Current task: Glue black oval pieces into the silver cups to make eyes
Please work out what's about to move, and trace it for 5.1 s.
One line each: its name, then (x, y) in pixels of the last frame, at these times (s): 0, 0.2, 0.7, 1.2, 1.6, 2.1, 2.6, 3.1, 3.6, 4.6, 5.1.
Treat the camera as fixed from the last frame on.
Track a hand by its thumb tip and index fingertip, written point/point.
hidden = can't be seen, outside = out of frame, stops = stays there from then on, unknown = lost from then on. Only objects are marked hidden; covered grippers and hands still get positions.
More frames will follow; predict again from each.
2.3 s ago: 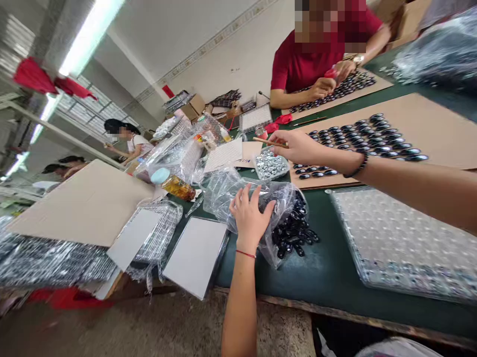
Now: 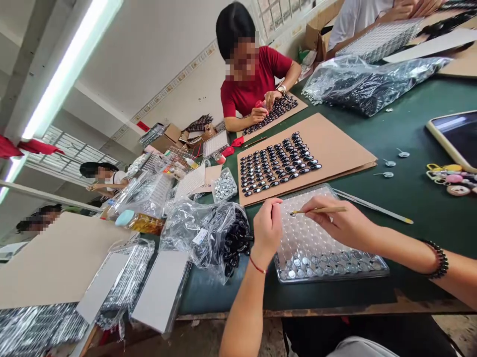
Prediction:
wooden picker stick: (319, 210) (314, 215) (328, 204) (346, 185) (343, 202) (335, 219) (335, 229) (320, 194) (307, 191) (347, 140) (384, 231)
black oval piece: hidden hidden (278, 222) (284, 219) (290, 216) (295, 221) (296, 221) (301, 226) (295, 211) (331, 160) (328, 160)
black oval piece: hidden hidden hidden hidden hidden hidden hidden hidden hidden (249, 246) (265, 234)
left hand: (277, 205)/(282, 201) (292, 215)/(294, 220) (294, 216)/(293, 209) (225, 185)/(227, 179) (294, 215)/(290, 213) (307, 225)/(302, 215) (308, 225)/(303, 217) (313, 229)/(309, 221) (302, 222)/(290, 202) (256, 241)/(253, 236) (277, 199)/(274, 202)
right hand: (307, 212)/(302, 214) (304, 218)/(301, 220) (312, 206)/(310, 214) (329, 187)/(325, 191) (320, 206)/(317, 210) (313, 218)/(309, 222) (310, 225)/(308, 227) (314, 192)/(318, 206) (301, 205)/(299, 206) (342, 152)/(339, 165) (367, 238)/(367, 251)

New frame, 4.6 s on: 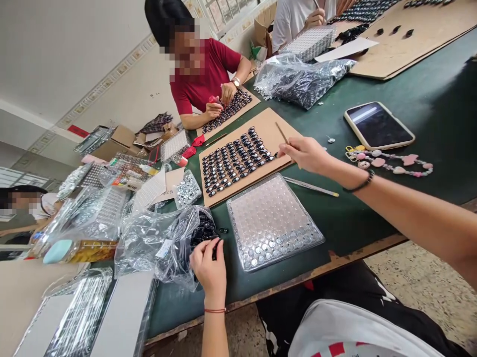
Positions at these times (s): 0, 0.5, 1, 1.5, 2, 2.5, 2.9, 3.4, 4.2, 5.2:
wooden picker stick: (284, 137) (313, 212) (267, 202) (274, 205) (281, 190) (292, 170) (287, 188) (282, 206) (278, 216) (260, 190)
black oval piece: (215, 251) (226, 236) (238, 219) (242, 218) (239, 217) (185, 201) (250, 212) (253, 212) stops
left hand: (220, 244)/(218, 239) (228, 200)/(228, 203) (244, 207)/(250, 210) (254, 210)/(259, 217) (258, 210)/(260, 205) (186, 188)/(188, 189) (261, 208)/(262, 208) (267, 215)/(265, 206) (264, 214)/(266, 208) (264, 213)/(264, 204)
right hand: (281, 148)/(282, 159) (301, 221)/(306, 231) (255, 207)/(259, 209) (261, 210)/(263, 213) (268, 193)/(267, 203) (280, 169)/(274, 181) (274, 191)/(269, 200) (266, 210)/(266, 214) (263, 218)/(265, 221) (262, 212)/(256, 205)

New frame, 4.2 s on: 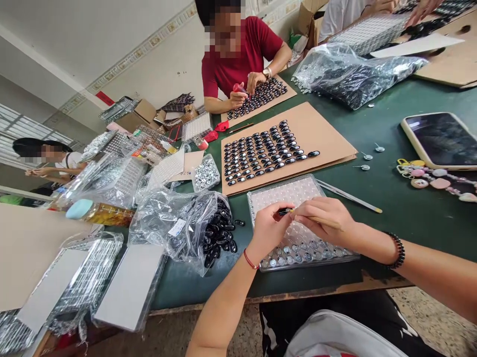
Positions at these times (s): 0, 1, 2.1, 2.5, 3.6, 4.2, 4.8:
wooden picker stick: (317, 219) (295, 187) (291, 194) (288, 194) (309, 134) (304, 167) (280, 225)
black oval piece: (284, 210) (285, 210) (284, 214) (284, 214) (308, 148) stops
left hand: (295, 213)/(296, 207) (294, 212)/(293, 202) (292, 214)/(291, 209) (292, 213)/(290, 211) (241, 229)/(240, 228) (239, 228)/(237, 234) (205, 213)/(214, 218)
right hand: (299, 218)/(297, 221) (293, 210)/(287, 202) (292, 211)/(285, 210) (290, 214)/(284, 210) (311, 144)/(310, 145) (300, 175)/(299, 185) (267, 231)/(274, 243)

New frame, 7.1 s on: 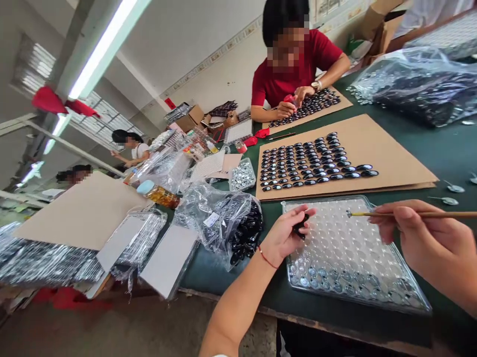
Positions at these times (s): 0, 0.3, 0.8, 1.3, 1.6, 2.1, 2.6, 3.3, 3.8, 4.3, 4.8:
wooden picker stick: hidden (424, 214) (400, 233) (385, 242) (380, 246) (375, 254) (384, 270) (368, 282) (343, 213) (362, 165) (365, 140)
black oval piece: (303, 220) (314, 222) (315, 230) (325, 231) (324, 231) (319, 230) (323, 233) (322, 236) (326, 231) (350, 183) (361, 153)
left hand: (307, 216)/(309, 210) (324, 228)/(325, 215) (332, 230)/(333, 230) (340, 240)/(339, 230) (341, 240)/(340, 230) (334, 237)/(336, 232) (338, 240)/(340, 231) (337, 242)/(342, 238) (340, 238)/(342, 228) (322, 226)/(322, 212) (308, 211)/(315, 216)

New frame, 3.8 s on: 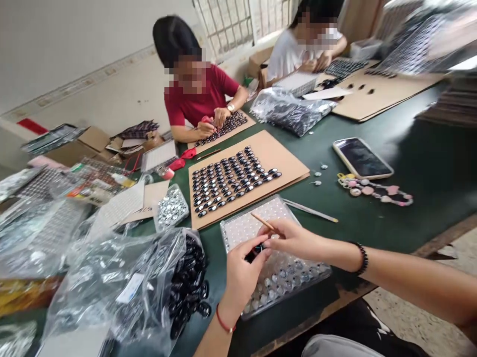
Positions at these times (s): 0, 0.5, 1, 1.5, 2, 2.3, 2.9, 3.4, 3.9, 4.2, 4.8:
wooden picker stick: (265, 224) (268, 177) (269, 154) (269, 155) (301, 259) (311, 243) (276, 238) (282, 230) (287, 218) (284, 224) (295, 206)
black oval piece: (259, 248) (264, 195) (270, 165) (270, 170) stops
black oval piece: hidden (246, 244) (244, 243) (237, 246) (248, 240) (239, 244) (249, 249) (241, 248) (231, 247) (242, 247) (250, 243)
left hand: (270, 248)/(270, 237) (255, 244)/(252, 229) (241, 234)/(247, 235) (237, 233)/(242, 235) (247, 238)/(251, 238) (252, 239)/(251, 246) (256, 244)/(262, 239) (252, 239)/(256, 248) (242, 237)/(248, 238) (255, 239)/(257, 232) (192, 211)/(192, 207)
right hand: (267, 240)/(263, 240) (268, 190)/(264, 190) (273, 161)/(270, 163) (269, 158)/(273, 162) (287, 266)/(303, 278) (284, 256)/(295, 265) (263, 243)/(267, 247) (268, 234)/(267, 239) (271, 221)/(273, 231) (269, 228)/(269, 235) (287, 208)/(283, 213)

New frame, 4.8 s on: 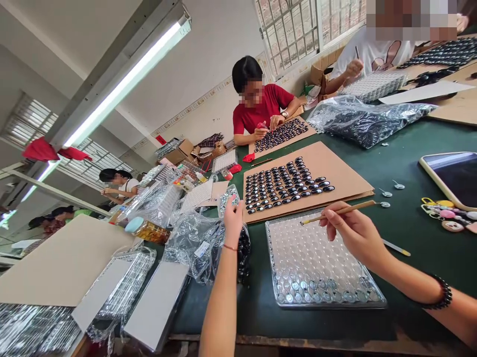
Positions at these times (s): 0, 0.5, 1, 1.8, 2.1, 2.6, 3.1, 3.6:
wooden picker stick: (338, 212) (325, 236) (323, 241) (310, 224) (312, 205) (322, 162) (331, 149) (378, 260)
black oval piece: (290, 240) (296, 239) (296, 240) (301, 242) (303, 219) (321, 172) (318, 175) (318, 175)
left hand: (246, 202)/(246, 200) (305, 245)/(303, 236) (305, 244)/(304, 236) (302, 237)/(303, 234) (278, 225)/(279, 222) (272, 231)/(268, 219) (279, 228)/(277, 214) (280, 230)/(279, 218)
right hand: (329, 212)/(325, 217) (312, 237)/(307, 240) (310, 241)/(306, 244) (302, 229)/(303, 233) (306, 215)/(304, 215) (324, 170)/(323, 170) (322, 158)/(321, 163) (362, 263)/(370, 277)

